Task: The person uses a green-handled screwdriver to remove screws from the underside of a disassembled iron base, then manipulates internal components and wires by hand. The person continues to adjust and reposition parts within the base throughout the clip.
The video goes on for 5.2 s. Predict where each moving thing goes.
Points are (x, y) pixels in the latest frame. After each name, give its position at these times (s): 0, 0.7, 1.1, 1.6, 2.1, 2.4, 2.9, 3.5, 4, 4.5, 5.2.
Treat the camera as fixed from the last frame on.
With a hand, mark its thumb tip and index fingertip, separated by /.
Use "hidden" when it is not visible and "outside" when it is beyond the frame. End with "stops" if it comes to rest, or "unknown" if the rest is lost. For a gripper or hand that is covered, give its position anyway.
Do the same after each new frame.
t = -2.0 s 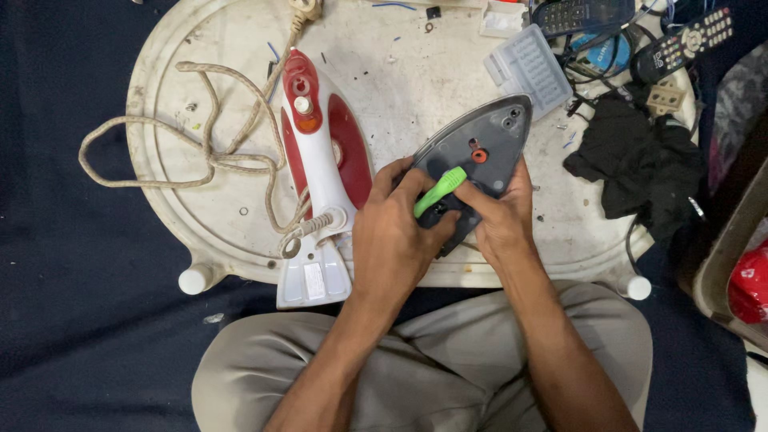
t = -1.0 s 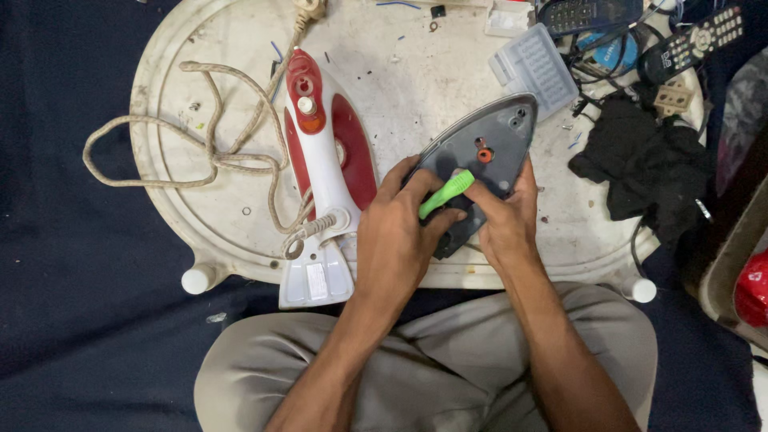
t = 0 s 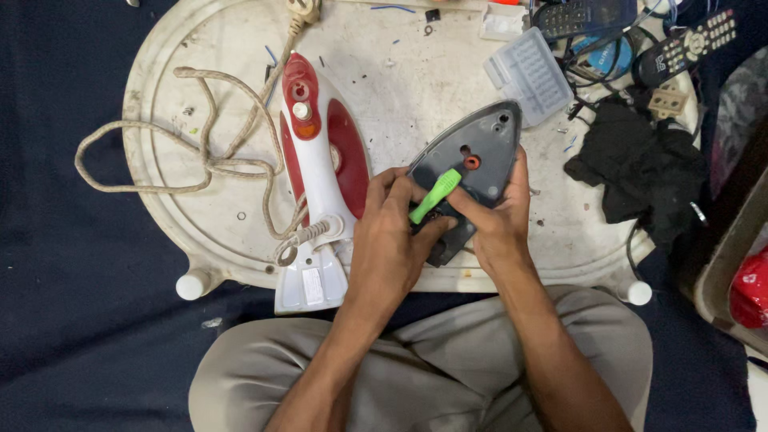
green-handled screwdriver: (433, 197) (433, 199) (434, 202) (443, 208) (427, 199) (426, 192) (417, 184) (408, 181) stops
dark grey iron base: (466, 173) (461, 176) (458, 177) (463, 185) (467, 191) (474, 195) (467, 191) (456, 194) stops
left hand: (450, 224)/(419, 196) (448, 223)/(419, 197) (446, 226)/(416, 196) (448, 235)/(423, 198) (458, 233)/(419, 187) (455, 203)/(427, 174) (441, 185)/(411, 164) (425, 182)/(407, 174) (419, 181)/(405, 175) (420, 184)/(402, 178) (427, 192)/(408, 181)
right hand: (447, 192)/(487, 141) (446, 193)/(487, 142) (444, 196)/(487, 139) (462, 188)/(496, 136) (532, 156)/(493, 142) (556, 155)/(498, 130) (536, 150)/(512, 114) (509, 154)/(513, 111) (468, 177)/(503, 113) (467, 184)/(508, 117) (469, 181)/(510, 114)

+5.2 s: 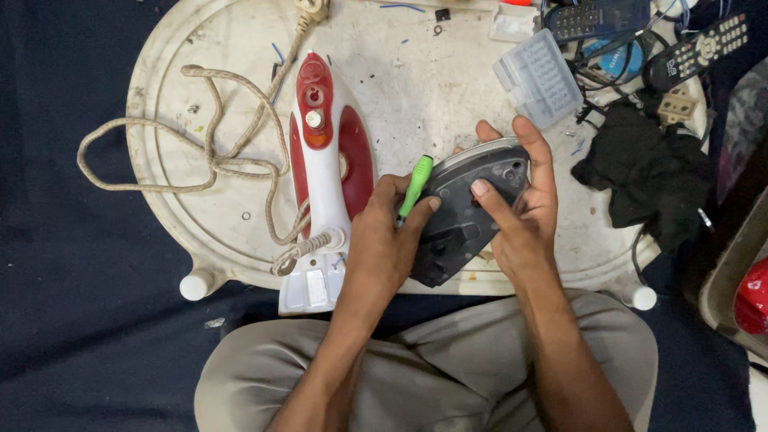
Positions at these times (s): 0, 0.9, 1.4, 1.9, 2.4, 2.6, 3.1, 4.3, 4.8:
green-handled screwdriver: (415, 187) (414, 196) (428, 201) (427, 200) (426, 200) (429, 203) stops
dark grey iron base: (462, 206) (468, 197) (470, 193) (467, 193) (467, 197) (467, 198) (466, 195) (468, 186) (469, 187)
left hand: (433, 199)/(413, 187) (416, 214)/(406, 192) (446, 233)/(417, 193) (438, 232)/(412, 195) (428, 244)/(408, 200) (429, 245)/(411, 200) (428, 242)/(422, 194) (433, 235)/(423, 188) (435, 232)/(425, 192)
right hand: (476, 188)/(517, 122) (502, 170)/(547, 120) (505, 163)/(547, 135) (496, 163)/(529, 128) (479, 180)/(512, 130) (478, 183)/(516, 133) (484, 184)/(519, 135) (509, 159)/(522, 128) (507, 164)/(523, 130)

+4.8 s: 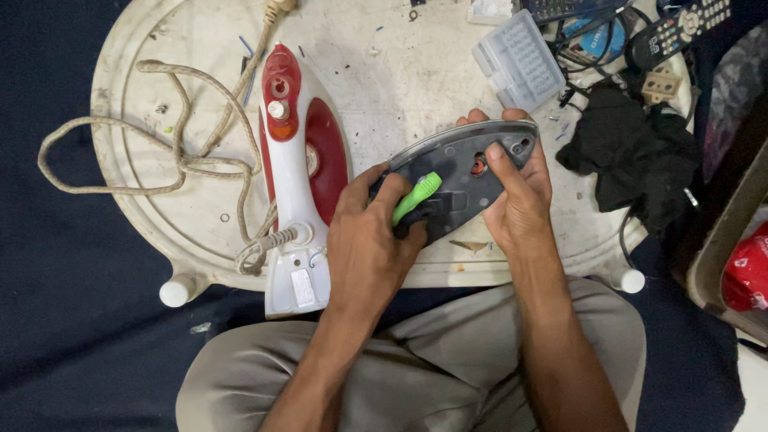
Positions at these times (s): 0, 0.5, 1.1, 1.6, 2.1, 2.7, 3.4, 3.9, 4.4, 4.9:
green-handled screwdriver: (415, 197) (413, 193) (413, 193) (416, 191) (412, 186) (414, 182) (415, 184) (413, 181) (414, 183) (437, 180)
left hand: (419, 226)/(406, 185) (417, 224)/(403, 181) (412, 223)/(396, 189) (411, 224)/(397, 190) (400, 216)/(391, 186) (409, 221)/(392, 183) (413, 224)/(395, 186) (415, 223)/(392, 187) (423, 201)/(399, 178) (433, 200)/(426, 167)
right hand: (490, 151)/(505, 115) (487, 150)/(503, 118) (478, 156)/(498, 121) (476, 155)/(499, 121) (471, 154)/(493, 121) (474, 155)/(496, 120) (477, 147)/(481, 117) stops

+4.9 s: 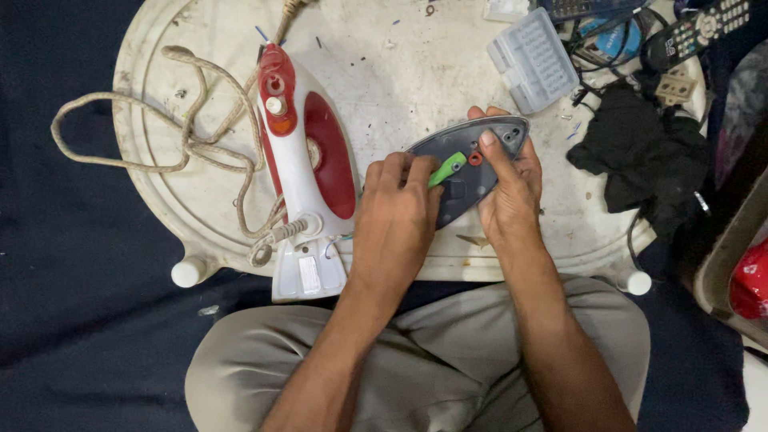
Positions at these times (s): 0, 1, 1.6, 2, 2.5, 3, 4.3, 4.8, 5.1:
green-handled screwdriver: (444, 172) hidden (395, 242) (404, 241) (414, 239) (425, 238) stops
dark grey iron base: (461, 169) (447, 172) (446, 168) (442, 167) (441, 167) (449, 162) (439, 181) (428, 209) (415, 219)
left hand: (439, 191)/(433, 158) (476, 248)/(478, 231) (457, 243)/(455, 237) (462, 226)/(461, 220) (461, 249)/(475, 241) (436, 257)/(448, 226) (466, 253)/(465, 238) (506, 210)/(537, 170) (520, 210)/(538, 179)
right hand: (487, 137)/(494, 111) (503, 134)/(508, 114) (506, 134)/(513, 115) (495, 136)/(502, 116) (492, 135)/(502, 113) (510, 131)/(517, 108) (464, 163)/(482, 135) (410, 217)/(444, 177) (393, 233)/(419, 203)

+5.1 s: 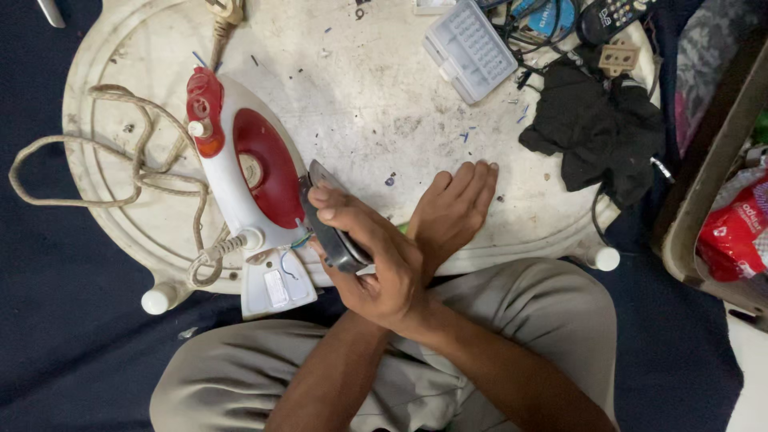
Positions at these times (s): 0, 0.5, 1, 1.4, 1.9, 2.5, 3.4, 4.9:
dark grey iron base: (336, 222) (341, 219) (375, 172) (373, 172) (375, 175) (378, 175) (370, 154) (372, 156)
left hand: (478, 196)/(490, 163) (461, 187)/(466, 169) (445, 189)/(467, 182) (469, 222)/(460, 188) (451, 223)/(451, 203) (450, 231)/(452, 204) (431, 177)/(437, 162) (413, 154)/(415, 133)
right hand: (320, 238)/(331, 207) (324, 229)/(337, 190) (400, 137)/(414, 104) (402, 137)/(418, 105) (406, 136)/(418, 103) (410, 135)/(424, 103) (416, 132)/(424, 105) (409, 139)/(418, 100)

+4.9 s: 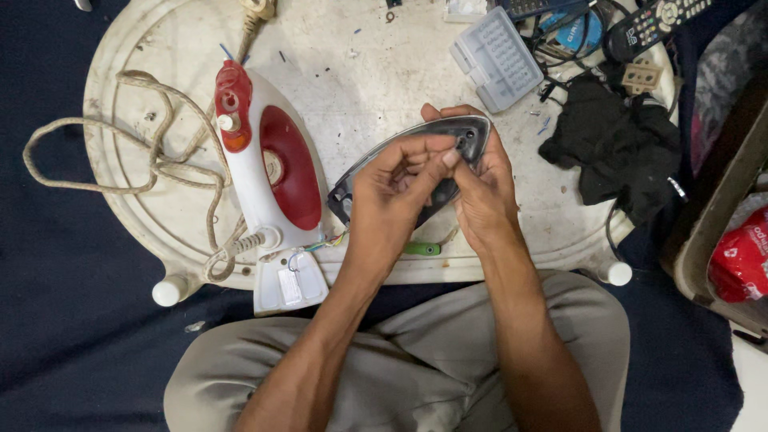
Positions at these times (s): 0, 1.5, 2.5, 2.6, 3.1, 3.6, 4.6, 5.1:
dark grey iron base: (402, 162) (355, 194) stops
left hand: (448, 162)/(449, 142) (462, 149)/(453, 133) (464, 152)/(457, 131) (463, 156)/(460, 129) (465, 153)/(459, 135) (463, 166)/(464, 131) (457, 159)/(450, 132) (465, 160)/(464, 137)
right hand: (441, 147)/(451, 110) (456, 138)/(445, 115) (457, 136)/(445, 114) (461, 133)/(442, 115) (452, 140)/(443, 118) (451, 141)/(443, 122) (447, 143)/(440, 121) (441, 150)/(443, 123)

